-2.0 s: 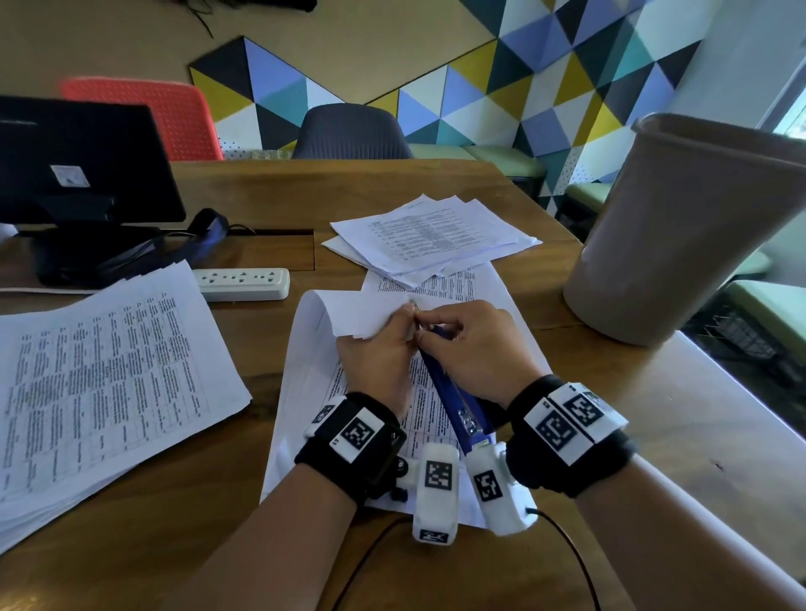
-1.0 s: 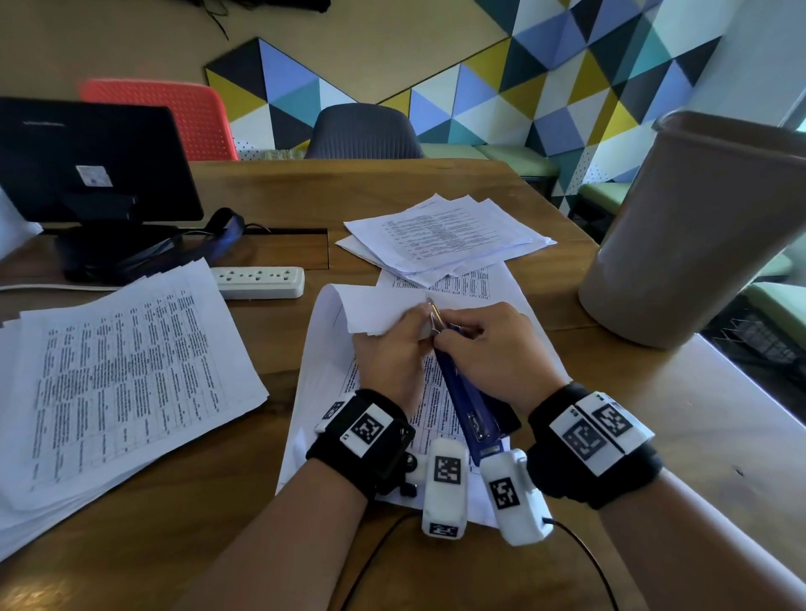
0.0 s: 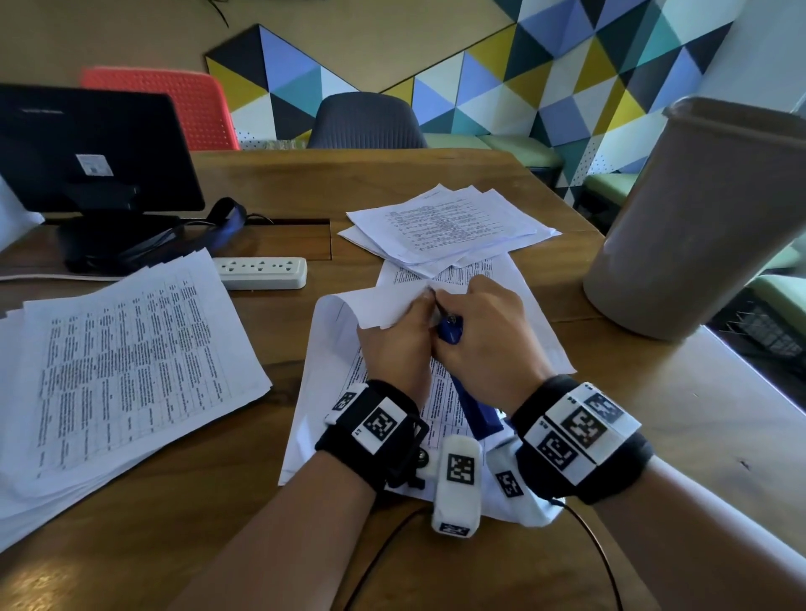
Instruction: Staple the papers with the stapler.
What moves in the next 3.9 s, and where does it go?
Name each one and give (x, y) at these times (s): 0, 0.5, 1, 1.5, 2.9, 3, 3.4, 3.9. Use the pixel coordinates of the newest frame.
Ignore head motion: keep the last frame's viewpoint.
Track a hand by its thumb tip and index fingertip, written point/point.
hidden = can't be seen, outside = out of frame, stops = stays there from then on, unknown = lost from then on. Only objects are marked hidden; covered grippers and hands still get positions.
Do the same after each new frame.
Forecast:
blue stapler: (469, 375) (530, 358) (592, 348) (567, 372) (530, 393) (531, 393) (525, 384) (512, 393)
set of printed sheets: (401, 397) (426, 368) (451, 382) (488, 409) (495, 439) (495, 440) (496, 431) (494, 444)
left hand: (432, 302)/(428, 291) (404, 259)/(407, 276) (471, 254)/(395, 200) (426, 303)/(413, 284) (429, 323)/(424, 313) (431, 321)/(425, 311) (424, 319)/(419, 317) (424, 332)/(429, 332)
right hand: (430, 327)/(433, 318) (510, 295)/(504, 263) (538, 256)/(540, 286) (504, 343)/(516, 290) (494, 352)/(478, 361) (494, 354)/(474, 359) (488, 341)/(474, 340) (472, 357)/(454, 311)

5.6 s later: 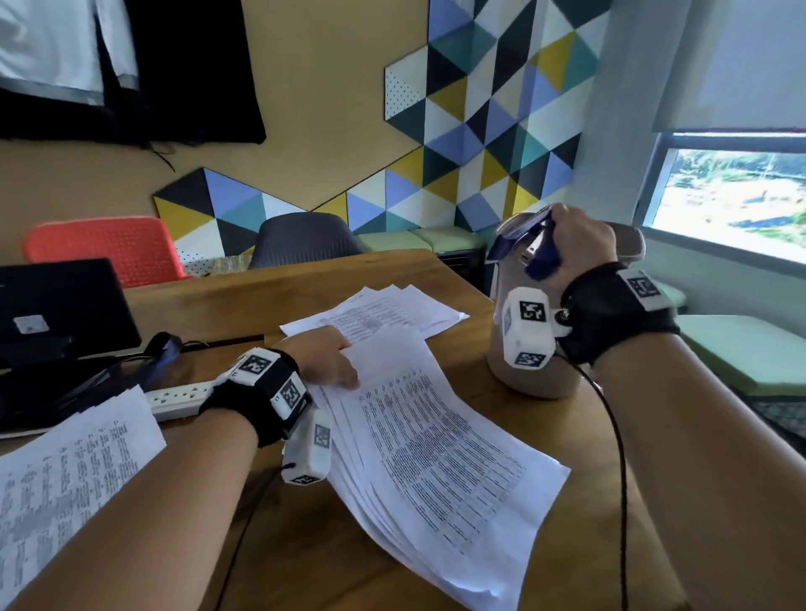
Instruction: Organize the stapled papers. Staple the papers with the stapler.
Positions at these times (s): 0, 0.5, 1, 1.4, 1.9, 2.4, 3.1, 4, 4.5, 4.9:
blue stapler: (529, 239) (540, 217) (550, 195) (470, 420) (483, 487) (483, 487) (483, 487) (476, 438) (361, 352) (332, 348)
set of printed sheets: (431, 454) (423, 452) (416, 448) (377, 432) (383, 396) (380, 338) (387, 347) (373, 495) (396, 524) (392, 513)
left hand: (356, 381)/(351, 371) (350, 379)/(345, 369) (342, 377)/(340, 365) (309, 358)/(320, 359) (328, 311)/(321, 323) (310, 310)/(284, 276) (317, 343)/(317, 328) (286, 393)/(299, 357) (328, 407)/(328, 400) (332, 422)/(331, 411)

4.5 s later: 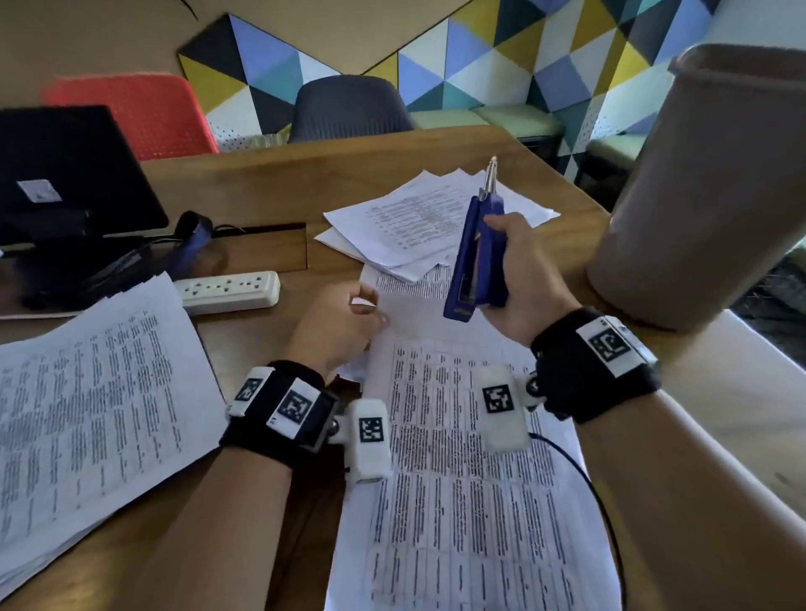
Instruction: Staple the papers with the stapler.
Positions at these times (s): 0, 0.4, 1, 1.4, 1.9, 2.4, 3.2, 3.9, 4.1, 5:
blue stapler: (479, 252) (410, 242) (410, 248) (403, 243) (413, 233) (533, 249) (536, 262) (520, 279) (496, 319) (593, 425)
set of printed sheets: (463, 460) (453, 435) (450, 436) (446, 441) (444, 434) (402, 339) (371, 203) (417, 227) stops
fanned set of printed sheets: (78, 416) (78, 416) (78, 416) (78, 416) (78, 416) (78, 416) (78, 416) (47, 416) (98, 425) (340, 506)
left hand: (383, 318)/(384, 309) (388, 335)/(387, 322) (397, 322)/(382, 303) (440, 315)/(420, 302) (407, 324)/(386, 290) (289, 249)/(294, 250) (271, 263)/(275, 242) (246, 333)/(206, 315) (291, 366)/(249, 326) (251, 394)/(235, 385)
right hand: (478, 224)/(477, 241) (430, 244)/(427, 246) (417, 253)/(413, 255) (409, 252)/(407, 248) (439, 229)/(436, 229) (565, 226)/(537, 232) (549, 243)/(526, 254) (512, 240)/(493, 246) (488, 272)/(467, 286) (547, 325)/(524, 335)

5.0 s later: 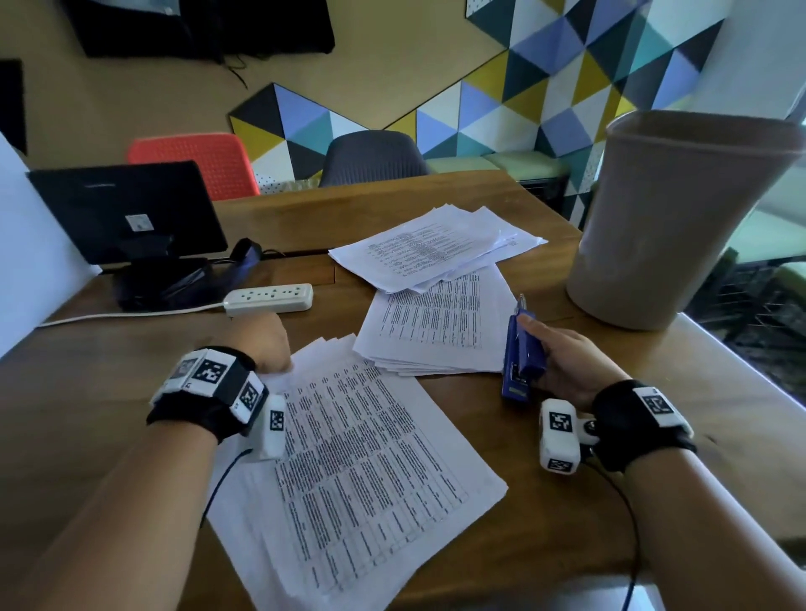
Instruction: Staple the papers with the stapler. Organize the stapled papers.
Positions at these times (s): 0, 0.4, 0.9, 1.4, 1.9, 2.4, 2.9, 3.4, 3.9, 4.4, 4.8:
blue stapler: (521, 354) (521, 353) (532, 346) (561, 333) (522, 332) (479, 387) (479, 385) (471, 378) (469, 384) (462, 391) (462, 392)
fanned set of printed sheets: (356, 466) (316, 350) (403, 313) (454, 382) (472, 396) (465, 392) (461, 390) (458, 388) (450, 411) (433, 428) (429, 432)
left hand: (292, 369)/(280, 363) (264, 249)/(265, 253) (329, 192)/(330, 193) (388, 318)/(412, 262) (419, 314)/(419, 300) (408, 319)/(437, 301) (422, 321)/(427, 305) (423, 326)/(429, 308) (427, 330)/(432, 311) (417, 337)/(423, 320) (426, 336)/(423, 320)
right hand: (521, 318)/(507, 330) (521, 318)/(508, 331) (526, 316)/(513, 333) (559, 307)/(546, 321) (513, 302)/(490, 269) (464, 366)/(436, 336) (464, 364)/(434, 329) (448, 348)/(425, 300) (442, 348)/(422, 312) (431, 356)/(412, 317) (430, 357)/(411, 318)

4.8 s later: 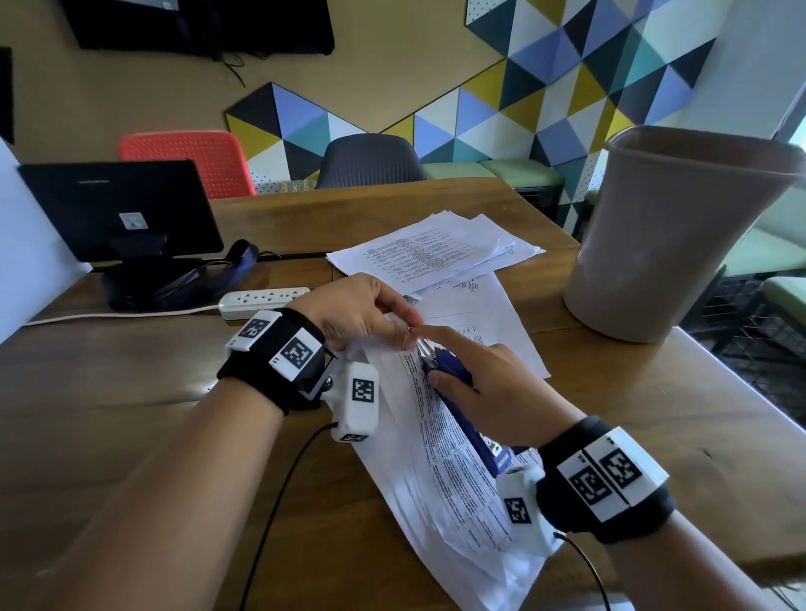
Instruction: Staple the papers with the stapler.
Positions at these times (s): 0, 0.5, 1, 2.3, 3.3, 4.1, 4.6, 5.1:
blue stapler: (463, 403) (452, 380) (466, 400) (468, 363) (476, 384) (459, 386) (441, 386) (449, 386)
fanned set of printed sheets: (443, 454) (467, 428) (454, 432) (437, 422) (435, 383) (421, 332) (421, 315) (403, 324)
left hand: (430, 347)/(424, 329) (423, 352)/(421, 333) (418, 350)/(422, 331) (403, 342)/(411, 303) (421, 320)/(425, 323) (413, 321)/(418, 316) (406, 311)/(415, 305) (404, 314)/(401, 308)
right hand: (431, 367)/(414, 328) (429, 363)/(405, 328) (430, 361)/(409, 325) (436, 338)/(444, 278) (449, 348)/(452, 300) (433, 347)/(421, 316) (419, 341)/(409, 307) (424, 347)/(406, 319)

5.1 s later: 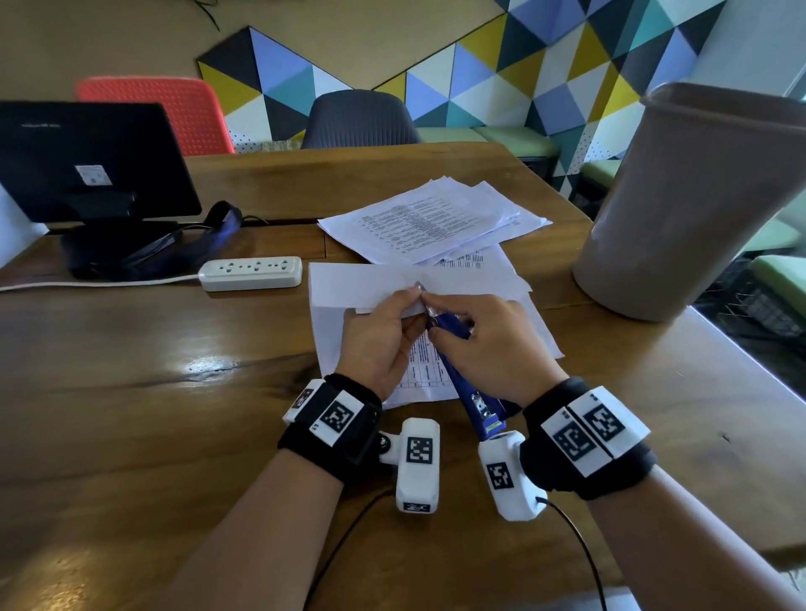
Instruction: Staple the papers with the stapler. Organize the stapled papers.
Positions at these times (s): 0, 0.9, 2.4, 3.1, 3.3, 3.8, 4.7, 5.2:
blue stapler: (463, 369) (454, 346) (542, 290) (513, 345) (511, 343) (507, 355) (695, 119) (603, 235)
fanned set of printed sheets: (409, 300) (407, 302) (455, 327) (477, 365) (477, 385) (493, 432) (474, 369) (440, 357)
left hand: (411, 288)/(406, 281) (416, 291)/(415, 279) (458, 215)/(454, 226) (463, 244)/(469, 241) (460, 265)/(461, 266) (466, 297)/(464, 301) (433, 263)/(428, 254) (399, 256)/(401, 237)
right hand: (436, 325)/(416, 294) (429, 336)/(422, 296) (531, 245)/(542, 193) (486, 296)/(477, 257) (482, 304)/(483, 252) (482, 307)/(468, 274) (727, 84)/(716, 75) (608, 153)/(614, 153)

